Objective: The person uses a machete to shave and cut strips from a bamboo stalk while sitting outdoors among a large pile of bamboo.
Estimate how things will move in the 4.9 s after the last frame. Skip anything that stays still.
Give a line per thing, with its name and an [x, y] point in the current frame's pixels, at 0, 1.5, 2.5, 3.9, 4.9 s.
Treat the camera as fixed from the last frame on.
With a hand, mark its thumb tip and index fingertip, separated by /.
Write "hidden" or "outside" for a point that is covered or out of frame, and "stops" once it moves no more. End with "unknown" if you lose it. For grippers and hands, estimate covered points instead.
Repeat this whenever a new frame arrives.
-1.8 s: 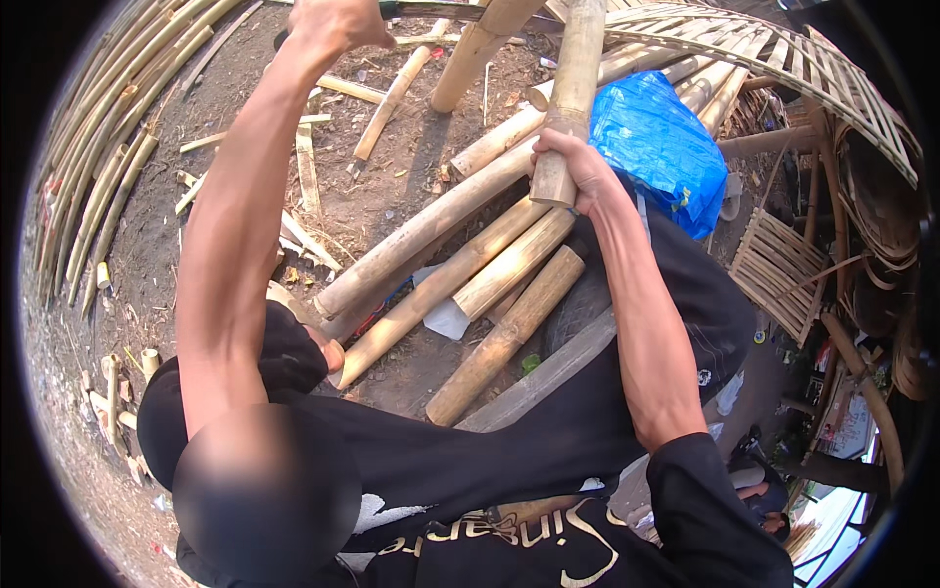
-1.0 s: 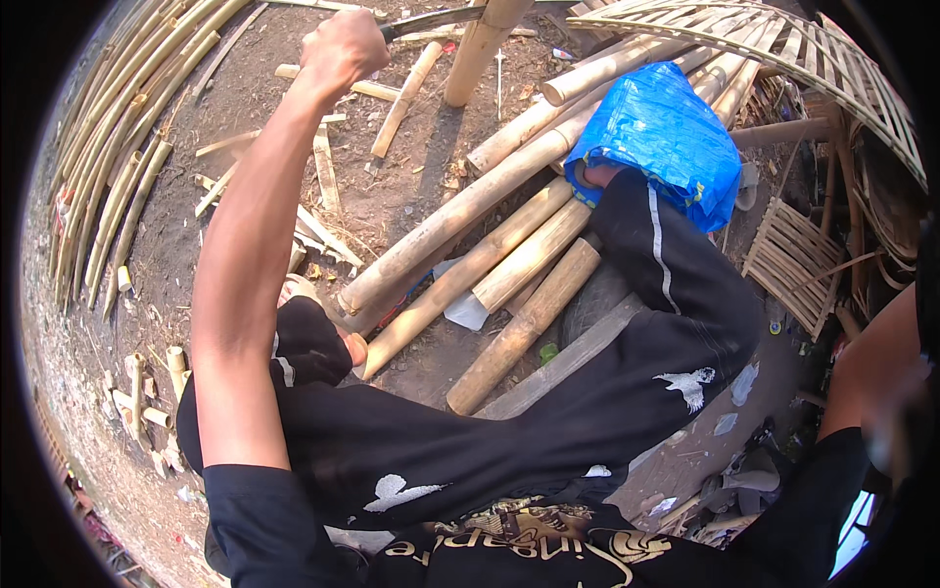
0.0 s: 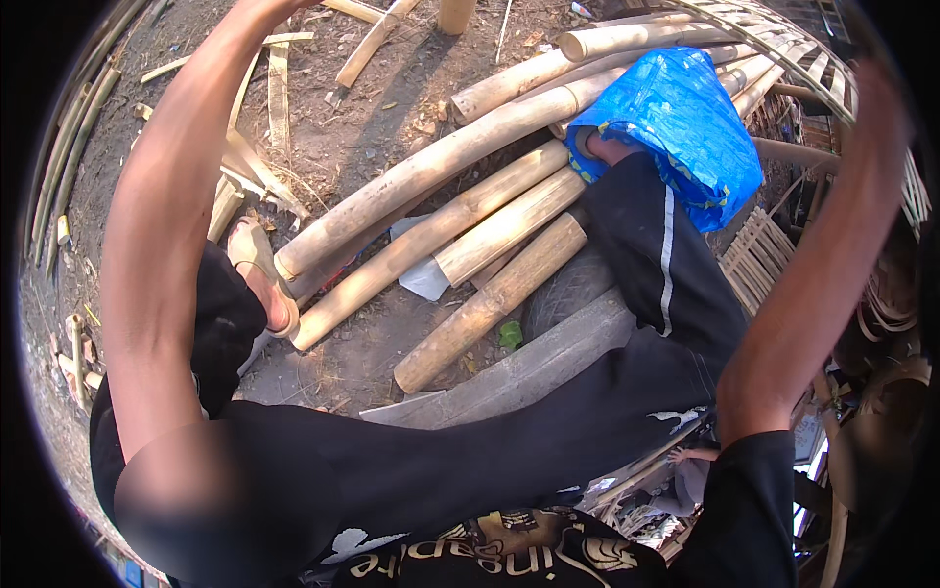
machete with dark handle: hidden outside outside [391, 41] [380, 26]
bamboo pole mallet: hidden [759, 11] [482, 53] [533, 291] [604, 92]
short hollow bamboo section: [457, 15] outside outside outside outside
left hand: outside outside [376, 5]/[360, 6] [324, 87]/[298, 81] [319, 56]/[310, 51]
right hand: [593, 12]/[628, 19] [632, 111]/[640, 102] [487, 204]/[497, 190] [495, 391]/[485, 370] [584, 223]/[574, 220]

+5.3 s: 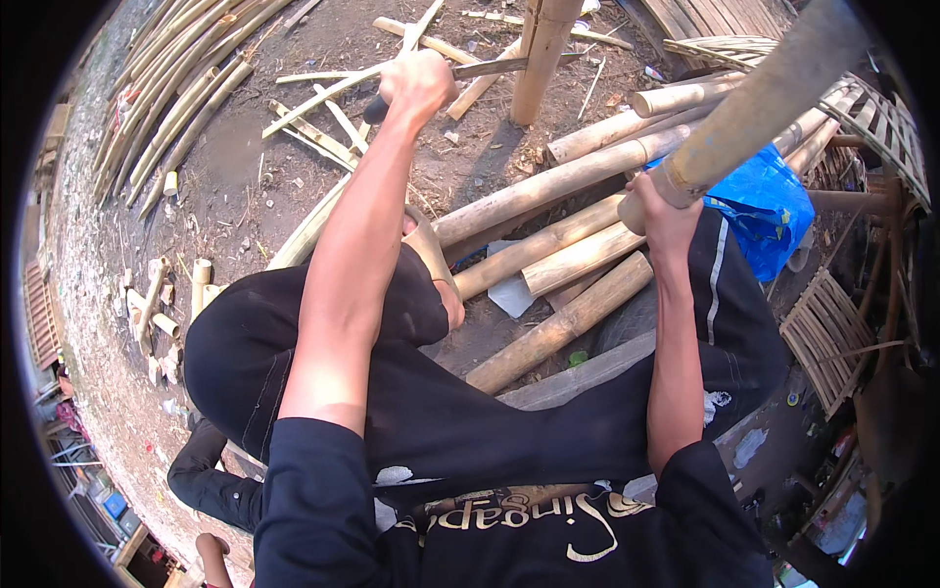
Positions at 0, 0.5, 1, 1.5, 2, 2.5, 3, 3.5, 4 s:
machete with dark handle: [479, 69] [490, 70] [488, 78] [520, 56] [494, 66] [514, 63] [515, 64] [508, 88] [517, 76]
bamboo pole mallet: [749, 115] [815, 129] [620, 145] [724, 106] [584, 66] [584, 92] [769, 38] [620, 90] [618, 105]
short hollow bamboo section: [542, 51] [553, 44] [547, 50] [586, 46] [582, 32] [605, 50] [594, 53] [607, 78] [592, 58]
left hand: [441, 88]/[431, 84] [447, 86]/[440, 80] [442, 86]/[435, 82] [477, 76]/[465, 55] [473, 44]/[448, 56] [480, 35]/[469, 45] [467, 38]/[455, 52] [480, 51]/[459, 82] [477, 55]/[457, 69]
right hand: [642, 185]/[646, 184] [745, 187]/[736, 186] [608, 219]/[606, 223] [636, 203]/[640, 201] [607, 167]/[622, 170] [587, 189]/[614, 193] [688, 90]/[694, 93] [626, 186]/[642, 185] [594, 206]/[608, 212]

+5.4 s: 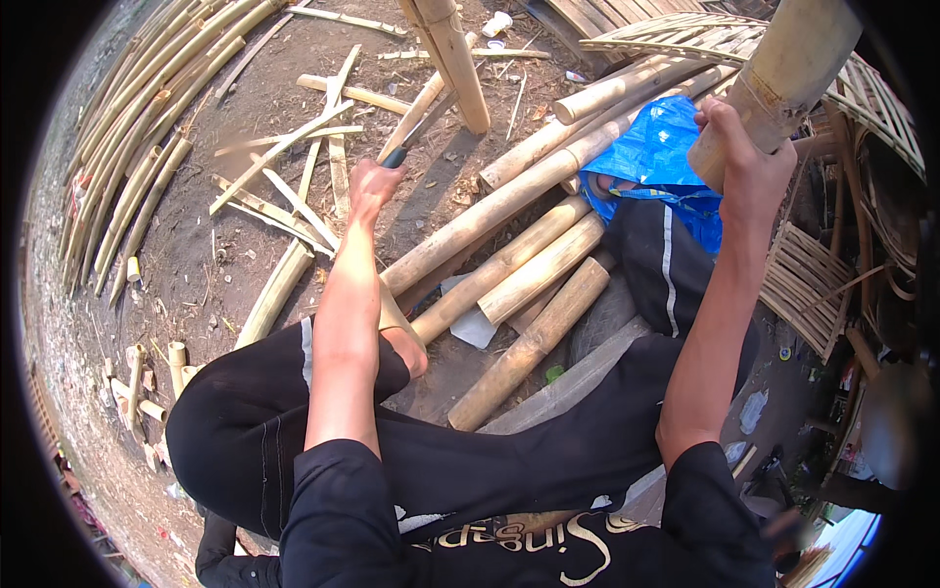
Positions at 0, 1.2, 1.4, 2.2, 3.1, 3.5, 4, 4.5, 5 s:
machete with dark handle: [421, 128] [435, 126] [444, 124] [429, 118] [431, 139] [449, 84] [402, 130] [391, 115] [380, 107]
bamboo pole mallet: [786, 71] [555, 143] [617, 53] [560, 99] [521, 113] [624, 71] [554, 231] [500, 238] [500, 238]
short hollow bamboo section: [452, 56] [488, 44] [503, 38] [488, 53] [503, 112] [503, 112] [503, 112] [503, 112] [492, 117]
left hand: [405, 169]/[386, 179] [405, 157]/[397, 160] [411, 156]/[402, 155] [405, 134]/[386, 139] [402, 158]/[397, 159] [414, 141]/[407, 142] [390, 180]/[381, 186] [378, 172]/[368, 183] [371, 165]/[363, 181]
right hand: [703, 116]/[706, 116] [563, 210]/[566, 212] [626, 155]/[627, 157] [574, 173]/[576, 178] [556, 211]/[572, 212] [600, 147]/[604, 146] [555, 341]/[575, 340] [515, 86]/[529, 89] [498, 93]/[508, 101]

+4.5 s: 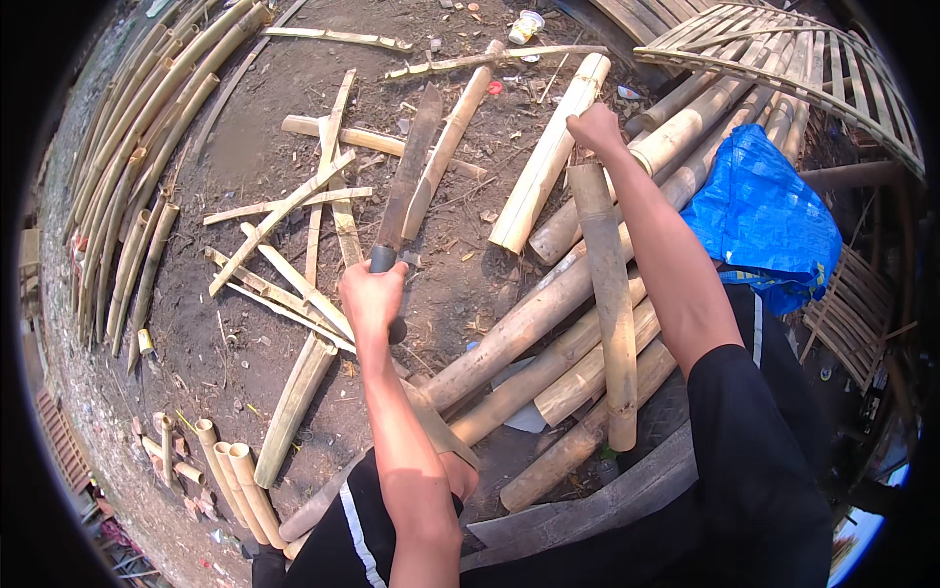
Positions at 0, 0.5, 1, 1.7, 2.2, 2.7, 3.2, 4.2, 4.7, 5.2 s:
machete with dark handle: [407, 179] [390, 169] [409, 52] [443, 34] [405, 45] [382, 58] [382, 68] [406, 88] [366, 29] [381, 49]
short hollow bamboo section: [549, 151] [534, 153] [528, 69] [496, 99] [482, 86] [486, 91] [479, 91] [483, 98] [458, 94] [473, 97]
left hand: [401, 265]/[389, 275] [390, 257]/[382, 276] [387, 216]/[378, 246] [365, 266]/[359, 288] [383, 269]/[373, 313] [382, 266]/[377, 312] [390, 265]/[383, 303] [380, 280]/[382, 313] [308, 272]/[305, 301] [329, 248]/[320, 269]
right hand: [566, 118]/[580, 118] [540, 122]/[552, 130] [508, 146]/[535, 115] [493, 173]/[521, 135] [488, 171]/[518, 130] [492, 177]/[520, 135] [490, 178]/[514, 135] stops

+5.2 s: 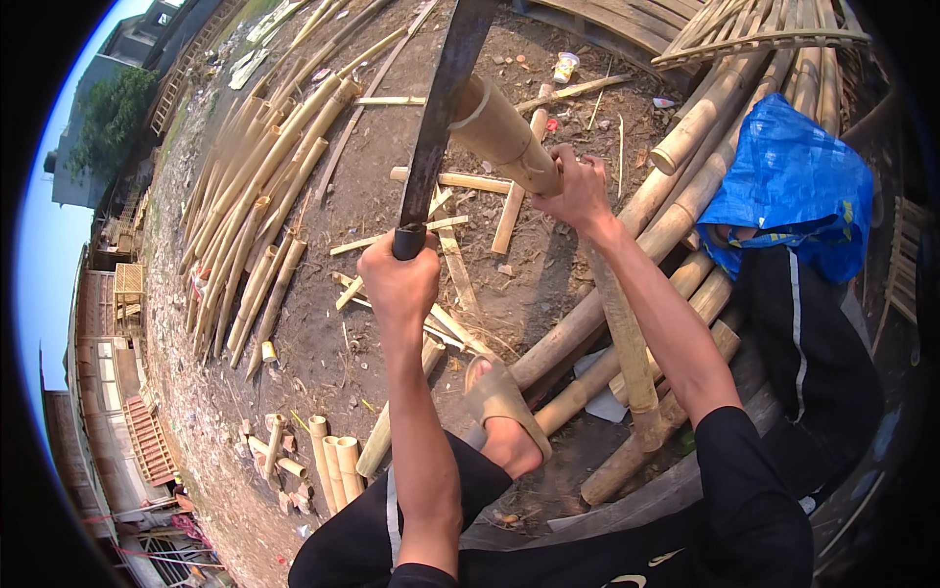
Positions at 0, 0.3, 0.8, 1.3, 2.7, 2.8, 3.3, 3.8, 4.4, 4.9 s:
machete with dark handle: [438, 121] [461, 153] [536, 184] [539, 196] [549, 224] [550, 215] [612, 258] [568, 104] [564, 120] [476, 106]
bamboo pole mallet: [627, 335] [627, 335] [612, 299] [654, 294] [729, 352] [731, 352] [771, 402] [771, 402] [771, 402] [695, 305]
short hollow bamboo section: [507, 137] [497, 129] [548, 119] [537, 120] [644, 283] [644, 283] [644, 257] [584, 204] [559, 206] [514, 206]
left hand: [426, 233]/[422, 248] [419, 239]/[417, 242] [504, 237]/[499, 238] [523, 237]/[517, 237] [523, 277]/[513, 273] [521, 276]/[510, 274] [497, 305]/[485, 295] [494, 276]/[474, 289] [516, 255]/[488, 265] [440, 242]/[424, 248]
right hand: [537, 195]/[553, 156] [534, 191]/[554, 148] [606, 400]/[648, 363] [675, 361]/[692, 344] [685, 357]/[690, 355] [674, 347]/[685, 342] [695, 262]/[707, 258] [609, 177]/[615, 170] [569, 180]/[591, 162] [645, 387]/[670, 379]

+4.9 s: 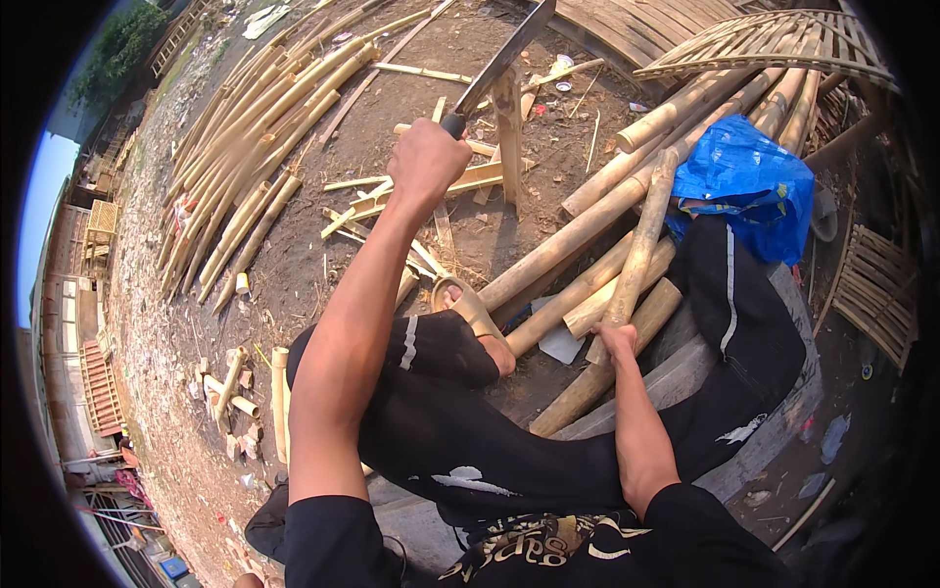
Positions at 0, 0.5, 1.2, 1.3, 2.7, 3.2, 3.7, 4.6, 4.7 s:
machete with dark handle: [498, 63] [464, 81] [467, 99] [446, 103] [481, 150] [484, 141] [486, 178] [494, 192] [493, 196]
bamboo pole mallet: [640, 250] [792, 38] [643, 6] [543, 132] [562, 171] [596, 196] [623, 217] [576, 160] [639, 94]
short hollow bamboo section: [508, 135] [484, 144] [486, 149] [472, 146] [501, 154] [502, 154] [497, 149] [503, 137] [499, 138]
left hand: [455, 145]/[440, 151] [428, 162]/[418, 168] [427, 173]/[416, 176] [417, 173]/[409, 175] [436, 186]/[436, 188] [438, 187]/[437, 189] [446, 220]/[444, 219] [472, 232]/[466, 236] [475, 232]/[469, 237]
right hand: [595, 325]/[618, 326] [704, 8]/[730, 20] [624, 54]/[654, 46] [609, 166]/[627, 151] [601, 250]/[610, 247] unknown

